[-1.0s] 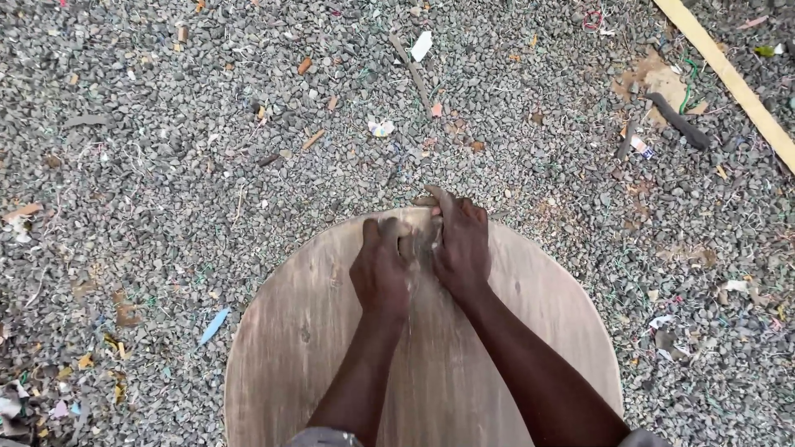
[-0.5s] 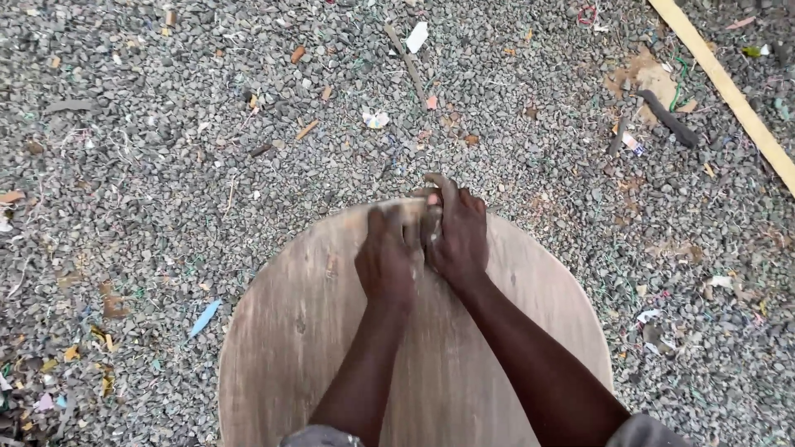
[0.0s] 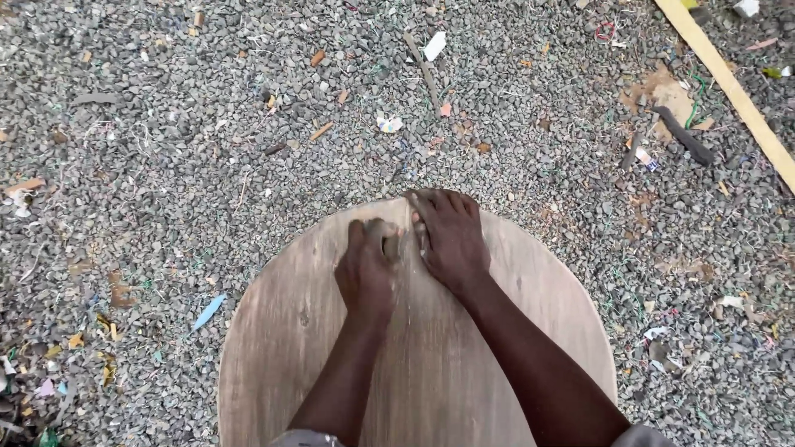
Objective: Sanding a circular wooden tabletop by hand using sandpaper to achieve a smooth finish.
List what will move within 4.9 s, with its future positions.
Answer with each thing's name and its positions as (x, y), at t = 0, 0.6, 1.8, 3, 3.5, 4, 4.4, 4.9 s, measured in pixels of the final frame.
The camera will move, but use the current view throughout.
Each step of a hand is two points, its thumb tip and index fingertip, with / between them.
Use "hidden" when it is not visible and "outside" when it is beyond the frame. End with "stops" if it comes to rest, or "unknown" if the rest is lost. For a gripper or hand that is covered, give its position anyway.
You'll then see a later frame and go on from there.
small piece of sandpaper: (389, 246) (386, 255) (366, 263) (349, 230) (353, 264) (364, 217) (369, 223) (322, 290)
left hand: (400, 232)/(392, 236) (395, 234)/(384, 244) (374, 247)/(365, 251) (356, 224)/(347, 223) (361, 248)/(352, 256) (370, 208)/(360, 220) (374, 221)/(360, 223) (339, 278)/(328, 280)
right hand: (416, 219)/(412, 199) (414, 218)/(411, 198) (395, 233)/(386, 207) (377, 216)/(371, 200) (377, 217)/(372, 195) (425, 194)/(406, 201) (406, 206)/(397, 204) (341, 216)/(348, 214)

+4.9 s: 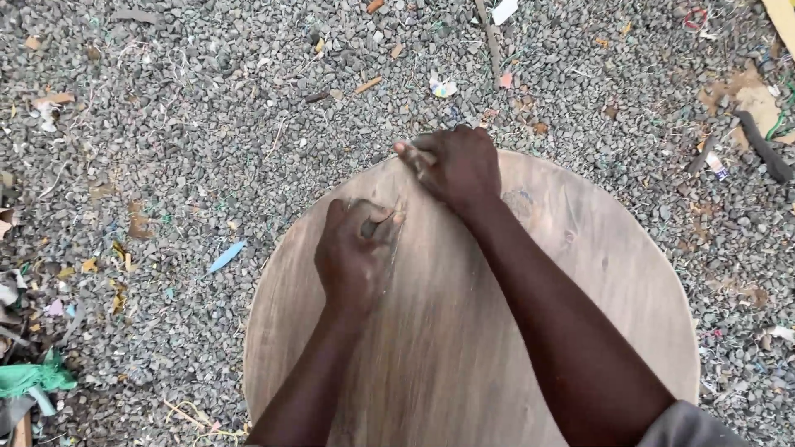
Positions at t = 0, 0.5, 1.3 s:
small piece of sandpaper: (383, 231) (385, 182) (377, 298)
left hand: (404, 221)/(390, 222) (394, 171)/(388, 179) (386, 304)/(380, 287)
right hand: (410, 156)/(414, 156) (422, 144)/(439, 169) (429, 156)/(429, 145)

